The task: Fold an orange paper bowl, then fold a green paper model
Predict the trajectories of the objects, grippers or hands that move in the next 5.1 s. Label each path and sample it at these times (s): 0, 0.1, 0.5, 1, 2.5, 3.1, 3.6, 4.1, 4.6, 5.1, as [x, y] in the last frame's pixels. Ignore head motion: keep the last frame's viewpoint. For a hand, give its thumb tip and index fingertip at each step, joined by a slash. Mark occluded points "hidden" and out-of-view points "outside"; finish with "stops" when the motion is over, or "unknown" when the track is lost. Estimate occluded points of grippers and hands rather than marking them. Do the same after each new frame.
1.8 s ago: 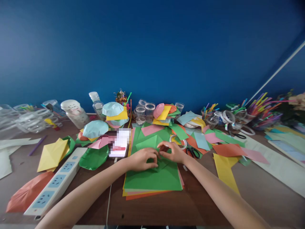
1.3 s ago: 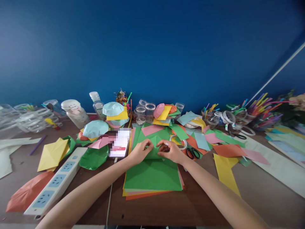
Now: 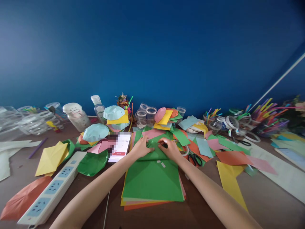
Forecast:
folded green paper: [156, 151] [156, 152] [157, 151] [158, 153] [160, 156] [166, 146] [168, 143] stops
left hand: [154, 149]/[150, 139] [155, 150]/[150, 140] [156, 149]/[153, 145] [158, 147]/[149, 150] [160, 148]/[150, 152] [158, 150]/[152, 154] [154, 147]/[153, 150] [154, 148]/[153, 149] [154, 145]/[154, 150] [155, 148]/[154, 152]
right hand: [159, 146]/[158, 144] [159, 146]/[158, 144] [160, 144]/[160, 139] [160, 143]/[160, 139] [160, 144]/[160, 140] [170, 136]/[169, 132] [175, 132]/[175, 128] stops

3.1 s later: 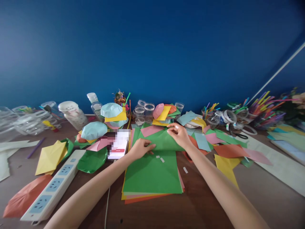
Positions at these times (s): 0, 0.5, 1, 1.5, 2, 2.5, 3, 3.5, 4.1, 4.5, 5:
folded green paper: [164, 142] [166, 138] [166, 138] [167, 138] [167, 138] [165, 139] [164, 143] [164, 142] [167, 138] [167, 137] [160, 139]
left hand: [156, 146]/[151, 150] [153, 143]/[152, 146] [153, 143]/[151, 145] [152, 141]/[153, 146] [154, 144]/[153, 148] [153, 143]/[153, 142] [158, 151]/[154, 154] [156, 149]/[152, 153] [151, 139]/[150, 140] [148, 136]/[148, 133] [155, 141]/[153, 149]
right hand: [168, 131]/[168, 128] [173, 127]/[173, 124] [174, 127]/[174, 124] [173, 127]/[174, 124] [173, 127]/[174, 124] [171, 128]/[171, 125] [168, 130]/[167, 127] [168, 131]/[167, 128] [173, 126]/[173, 123] [173, 125]/[175, 122] [168, 129]/[170, 127]

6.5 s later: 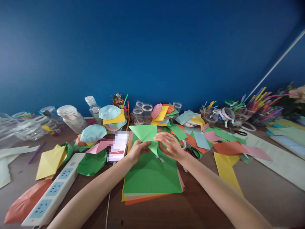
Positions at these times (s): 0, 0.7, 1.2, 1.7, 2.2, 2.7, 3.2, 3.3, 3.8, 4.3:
folded green paper: [149, 135] [160, 163] [156, 163] [156, 165] [156, 165] [156, 165] [156, 165] [156, 165] [156, 166] [154, 152]
left hand: [151, 142]/[150, 144] [150, 138]/[152, 143] [153, 143]/[151, 144] [151, 140]/[149, 144] [150, 139]/[150, 142] [150, 139]/[150, 142] [149, 140]/[151, 142] [149, 140]/[151, 143] [149, 138]/[150, 142] [156, 149]/[155, 151]
right hand: [161, 142]/[154, 140] [162, 147]/[158, 138] [157, 150]/[153, 141] [157, 151]/[153, 142] [157, 152]/[152, 142] [157, 152]/[152, 143] [157, 153]/[152, 143] [156, 153]/[152, 144] [156, 153]/[152, 144] [157, 142]/[158, 135]

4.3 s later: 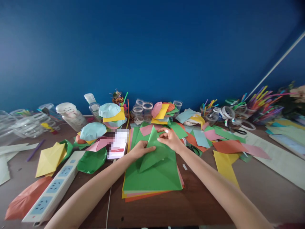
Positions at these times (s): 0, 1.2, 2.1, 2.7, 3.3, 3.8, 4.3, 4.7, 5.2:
folded green paper: [154, 150] [149, 141] [149, 146] [150, 152] [150, 154] [150, 155] [150, 157] [150, 156] [150, 151]
left hand: [156, 147]/[155, 149] [150, 140]/[150, 141] [146, 136]/[145, 140] [143, 133]/[143, 135] [143, 133]/[142, 135] [143, 133]/[143, 134] [141, 133]/[143, 135] stops
right hand: [158, 140]/[158, 133] [159, 140]/[159, 135] [159, 143]/[159, 138] [160, 148]/[158, 142] [160, 150]/[158, 144] [160, 151]/[158, 145] [160, 152]/[158, 146] [160, 150]/[158, 145] [160, 146]/[159, 142]

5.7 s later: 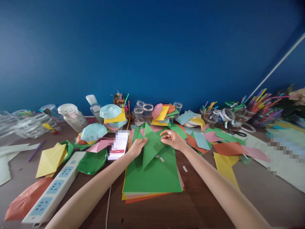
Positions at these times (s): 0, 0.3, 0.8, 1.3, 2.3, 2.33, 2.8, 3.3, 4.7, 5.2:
folded green paper: [152, 145] [159, 156] [162, 157] [163, 150] [166, 147] [166, 148] [165, 145] [165, 148] [165, 147] [155, 137]
left hand: [150, 139]/[149, 147] [156, 146]/[149, 155] [159, 151]/[149, 158] [160, 152]/[159, 163] [163, 160]/[159, 138] [163, 160]/[159, 138] [160, 154]/[159, 143] [161, 155]/[159, 147] [157, 152]/[158, 153] [143, 138]/[143, 141]
right hand: [162, 140]/[161, 136] [161, 137]/[162, 132] [163, 134]/[165, 129] [168, 129]/[171, 126] [169, 129]/[172, 127] [169, 130]/[172, 127] [169, 129]/[171, 127] [168, 129]/[171, 128] [170, 127]/[172, 129] [164, 136]/[166, 132]

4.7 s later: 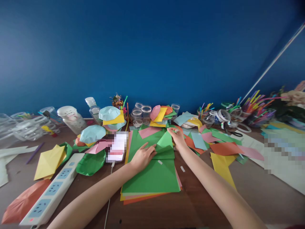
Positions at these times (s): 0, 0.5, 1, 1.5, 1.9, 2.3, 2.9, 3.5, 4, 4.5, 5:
folded green paper: [163, 148] [153, 138] [154, 145] [154, 139] [157, 143] [157, 148] [156, 143] [159, 158] [155, 150] [154, 150] [157, 159]
left hand: [155, 152]/[156, 153] [141, 139]/[142, 142] [147, 140]/[145, 136] [145, 140]/[144, 136] [147, 145]/[147, 141] [151, 148]/[151, 143] [149, 144]/[149, 140] [156, 154]/[161, 150] [156, 153]/[156, 148] [156, 152]/[155, 144] [159, 161]/[159, 154]
right hand: [168, 128]/[170, 130] [162, 137]/[164, 133] [165, 140]/[162, 134] [165, 139]/[164, 132] [170, 134]/[169, 128] [167, 138]/[165, 131] [166, 137]/[166, 130] [164, 145]/[161, 140] [163, 132]/[162, 133] [161, 134]/[161, 133] [163, 141]/[160, 136]

